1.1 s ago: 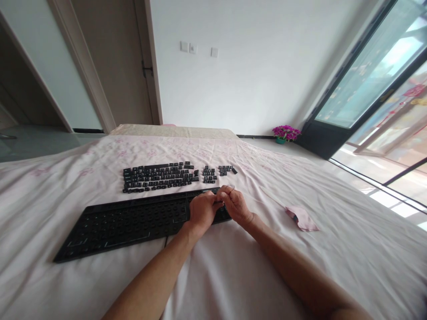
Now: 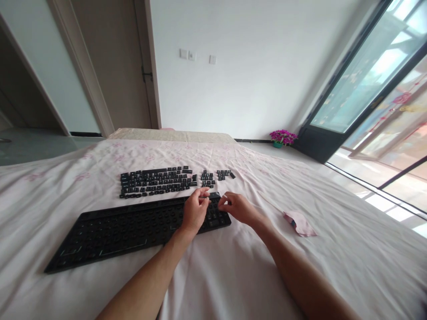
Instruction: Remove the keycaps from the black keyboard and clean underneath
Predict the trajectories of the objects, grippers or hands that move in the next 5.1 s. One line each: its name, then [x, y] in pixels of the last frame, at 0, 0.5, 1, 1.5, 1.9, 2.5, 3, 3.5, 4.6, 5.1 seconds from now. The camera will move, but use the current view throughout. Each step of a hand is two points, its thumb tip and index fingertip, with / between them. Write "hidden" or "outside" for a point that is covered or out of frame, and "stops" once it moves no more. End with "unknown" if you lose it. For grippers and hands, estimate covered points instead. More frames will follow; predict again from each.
wire keycap puller with black handle: [228, 203] hidden hidden hidden hidden hidden hidden hidden [211, 210] [212, 210]
small black keycap: [220, 205] [231, 178] [229, 176] [231, 175] hidden hidden hidden hidden hidden hidden
left hand: [208, 198]/[209, 189] [188, 206]/[194, 203] [187, 209]/[193, 209] [186, 209]/[193, 209] [173, 210]/[178, 203] [134, 225]/[136, 209] [133, 225]/[135, 209] [132, 224]/[137, 210] [207, 220]/[209, 216] [210, 217]/[207, 220]
right hand: [222, 208]/[221, 207] [233, 177]/[233, 178] [230, 176]/[230, 177] [233, 178]/[233, 180] [236, 201]/[234, 200] [237, 202]/[234, 199] [238, 200]/[239, 203] [235, 193]/[233, 200] [212, 208]/[209, 216] [208, 213]/[208, 221]

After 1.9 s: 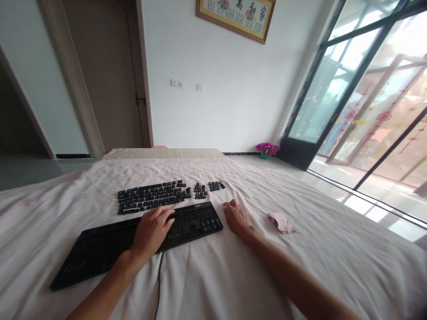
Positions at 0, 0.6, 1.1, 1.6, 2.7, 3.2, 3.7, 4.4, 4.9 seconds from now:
small black keycap: hidden hidden hidden hidden hidden hidden hidden [200, 220] [198, 209]
left hand: [171, 220]/[175, 214] [134, 238]/[135, 223] [134, 238]/[135, 223] [133, 236]/[137, 224] [201, 227]/[203, 223] [204, 224]/[201, 227] [206, 220]/[203, 226] [201, 224]/[203, 218] [197, 222]/[195, 203]
right hand: [226, 208]/[225, 208] [227, 209]/[225, 207] [227, 207]/[229, 211] [224, 200]/[223, 208] [204, 213]/[203, 221] [202, 218]/[202, 226] [209, 214]/[207, 222] [208, 215]/[202, 220] [205, 208]/[202, 211]

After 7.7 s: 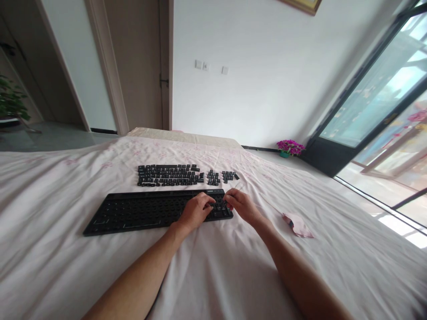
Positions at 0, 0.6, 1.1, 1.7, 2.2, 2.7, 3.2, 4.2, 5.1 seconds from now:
left hand: [210, 207]/[215, 204] [217, 211]/[220, 205] [223, 206]/[223, 206] [214, 205]/[218, 198] [215, 204]/[219, 200] [217, 200]/[219, 198] [216, 199]/[214, 196] [214, 200]/[215, 195] [215, 199]/[213, 192]
right hand: [226, 197]/[226, 200] [224, 200]/[223, 205] [228, 199]/[224, 203] [229, 197]/[223, 200] [229, 199]/[227, 199] [227, 200]/[226, 199] [220, 200]/[220, 200] [219, 200]/[217, 200] [219, 200]/[215, 195]

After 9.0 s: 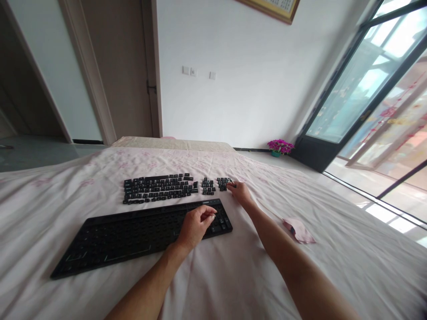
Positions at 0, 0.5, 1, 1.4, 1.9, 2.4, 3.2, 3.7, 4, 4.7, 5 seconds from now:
wire keycap puller with black handle: hidden [233, 207] [228, 215] [224, 215] [232, 212] [224, 212] [232, 208] [235, 203] [238, 201] [242, 195] [235, 212]
small black keycap: hidden hidden hidden hidden hidden [219, 211] [219, 207] [231, 188] stops
left hand: [213, 217]/[216, 214] [213, 218]/[217, 214] [214, 219]/[217, 215] [216, 223]/[219, 216] [226, 218]/[221, 221] [216, 218]/[219, 210] [217, 212]/[214, 200] [215, 214]/[218, 205] [216, 214]/[219, 208] [217, 216]/[220, 211] [219, 222]/[222, 215]
right hand: [228, 185]/[227, 186] [232, 198]/[228, 202] [227, 211]/[225, 213] [223, 213]/[222, 218] [228, 210]/[224, 217] [227, 210]/[221, 213] [224, 209]/[222, 207] [233, 189]/[234, 188] [232, 188]/[232, 187] [241, 181]/[236, 192] [235, 203]/[228, 202]

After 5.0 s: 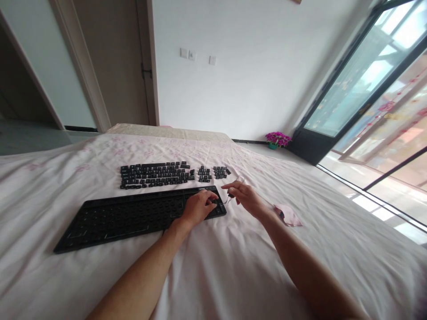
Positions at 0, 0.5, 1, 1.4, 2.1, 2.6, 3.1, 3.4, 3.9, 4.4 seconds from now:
long black keycap: hidden [222, 209] [222, 209] [223, 206] [223, 202] [216, 197] [211, 188] [212, 188] [233, 177] [232, 178]
left hand: [214, 206]/[217, 200] [215, 207]/[218, 202] [215, 207]/[219, 204] [221, 209]/[221, 206] [225, 202]/[222, 205] [219, 205]/[221, 195] [215, 193]/[212, 183] [213, 192]/[211, 183] [214, 195]/[216, 187] [213, 194]/[216, 188]
right hand: [229, 188]/[223, 188] [227, 197]/[224, 201] [224, 201]/[223, 205] [224, 193]/[222, 204] [227, 190]/[224, 201] [228, 188]/[220, 195] [220, 193]/[218, 191] [221, 191]/[220, 190] [235, 178]/[234, 179] [234, 177]/[235, 179]

